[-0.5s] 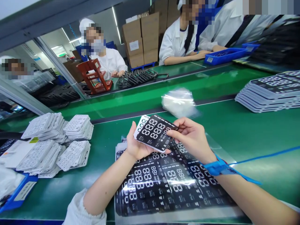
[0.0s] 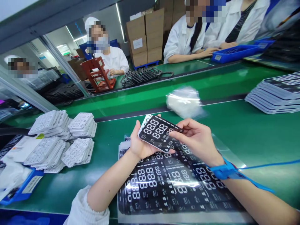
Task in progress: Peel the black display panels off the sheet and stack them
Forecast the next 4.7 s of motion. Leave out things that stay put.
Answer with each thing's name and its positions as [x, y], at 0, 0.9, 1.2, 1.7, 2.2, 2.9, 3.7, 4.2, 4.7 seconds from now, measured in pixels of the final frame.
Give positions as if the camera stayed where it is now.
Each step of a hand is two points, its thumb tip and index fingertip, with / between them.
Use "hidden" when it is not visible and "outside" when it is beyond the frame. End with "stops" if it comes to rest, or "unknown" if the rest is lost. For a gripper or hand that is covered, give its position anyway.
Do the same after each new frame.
black display panel: [159, 133] [159, 135] [163, 142] [160, 142] [133, 122] stops
white plastic display plate: [147, 127] [157, 135] [160, 140] [157, 140] [133, 124] hidden hidden hidden hidden
small clear plastic film: hidden hidden hidden [164, 149] [194, 97] hidden hidden hidden hidden
left hand: [139, 119]/[161, 116] [146, 120]/[163, 118] [160, 127]/[167, 125] [161, 128]/[163, 127] [131, 120]/[126, 113] outside/[182, 215] [150, 186]/[150, 155] [151, 203]/[150, 162] [80, 181]/[83, 150]
right hand: [169, 133]/[178, 132] [166, 133]/[175, 134] [162, 157]/[171, 147] [164, 139]/[167, 147] [198, 97]/[198, 98] [184, 204]/[168, 159] [159, 178]/[151, 148] unknown

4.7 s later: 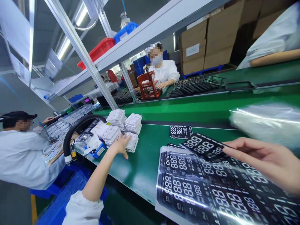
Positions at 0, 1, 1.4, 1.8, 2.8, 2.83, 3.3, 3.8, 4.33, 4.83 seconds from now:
black display panel: [206, 147] [230, 135] [225, 140] [225, 141] [221, 142] [221, 142] [219, 143] [231, 143] [229, 147] [182, 124]
white plastic display plate: [131, 141] [201, 137] [201, 134] [203, 134] [207, 137] [207, 137] [215, 146] [226, 141] [228, 143] [180, 127]
left hand: [129, 158]/[132, 138] [199, 122]/[224, 128] [194, 125]/[229, 131] [193, 123]/[229, 127] [194, 124]/[230, 128] [194, 124]/[230, 128] [199, 125]/[230, 130] [227, 138]/[239, 141] [235, 141]/[243, 145] [178, 121]/[174, 116]
right hand: [222, 151]/[221, 152] [239, 139]/[246, 144] [242, 140]/[254, 147] [241, 143]/[253, 148] [235, 145]/[246, 151] [235, 145]/[246, 152] [233, 145]/[243, 152] [221, 161]/[231, 168] [221, 157]/[229, 169] [275, 129]/[287, 140]

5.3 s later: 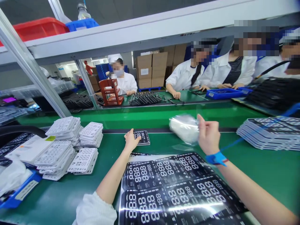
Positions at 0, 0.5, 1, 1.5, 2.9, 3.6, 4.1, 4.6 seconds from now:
black display panel: hidden hidden hidden hidden [177, 166] [173, 163] [169, 160] [184, 139]
white plastic display plate: [83, 160] [83, 160] [83, 160] [83, 160] [83, 160] [83, 160] [88, 157] [153, 134]
large clear plastic sheet: hidden [184, 195] [173, 193] hidden hidden hidden hidden hidden
left hand: [140, 138]/[135, 129] [127, 122]/[122, 112] unknown
right hand: [197, 123]/[200, 127] outside/[176, 175] [171, 198]/[161, 191] unknown

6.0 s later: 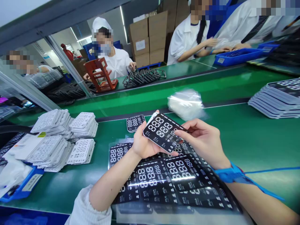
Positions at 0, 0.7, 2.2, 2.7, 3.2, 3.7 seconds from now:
black display panel: [164, 131] [165, 137] [137, 124] stops
white plastic display plate: [153, 122] [162, 134] [136, 127] hidden hidden hidden
left hand: [149, 118]/[166, 115] [169, 129]/[167, 125] [134, 125]/[125, 115] [139, 153]/[138, 138] [144, 191]/[144, 152] [149, 171]/[141, 143]
right hand: [174, 131]/[183, 132] [159, 155]/[170, 154] [210, 106]/[213, 115] unknown

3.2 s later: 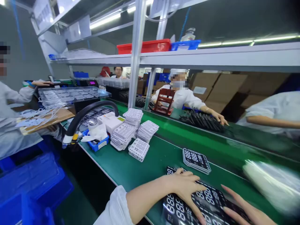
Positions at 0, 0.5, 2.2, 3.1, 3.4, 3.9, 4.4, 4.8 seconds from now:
black display panel: hidden [216, 195] [279, 182] [278, 195] [281, 196] [278, 194] [274, 195] [280, 203]
white plastic display plate: [139, 148] [139, 148] [174, 129] [252, 174] [252, 174] [251, 175] [256, 178] [269, 198]
left hand: outside/[209, 192] [219, 216]/[207, 179] [179, 127]/[176, 119] [254, 170]/[291, 193] [255, 170]/[280, 184] [252, 168]/[284, 188] [255, 170]/[288, 192] [291, 196]/[271, 183]

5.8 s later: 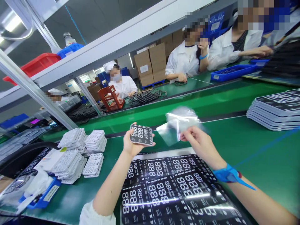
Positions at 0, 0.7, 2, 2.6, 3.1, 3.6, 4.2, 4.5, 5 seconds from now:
black display panel: hidden hidden [178, 137] [161, 148] [167, 138] [166, 133] [166, 143] stops
white plastic display plate: [93, 164] [93, 164] [93, 164] [96, 162] [130, 138] [167, 156] [156, 139] stops
small clear plastic film: [170, 133] [183, 126] hidden hidden hidden hidden hidden hidden hidden
left hand: [137, 128]/[138, 123] [138, 135]/[131, 127] [184, 203]/[176, 155] [101, 166]/[93, 166] [133, 146]/[123, 128] [162, 147]/[168, 144] [150, 134]/[157, 128] stops
right hand: [182, 131]/[184, 138] [196, 123]/[197, 128] [188, 136]/[191, 138] [171, 140]/[175, 143] [177, 137]/[178, 135] [175, 135]/[173, 135] [171, 142]/[182, 141] [170, 144]/[181, 143] [170, 144]/[180, 144]

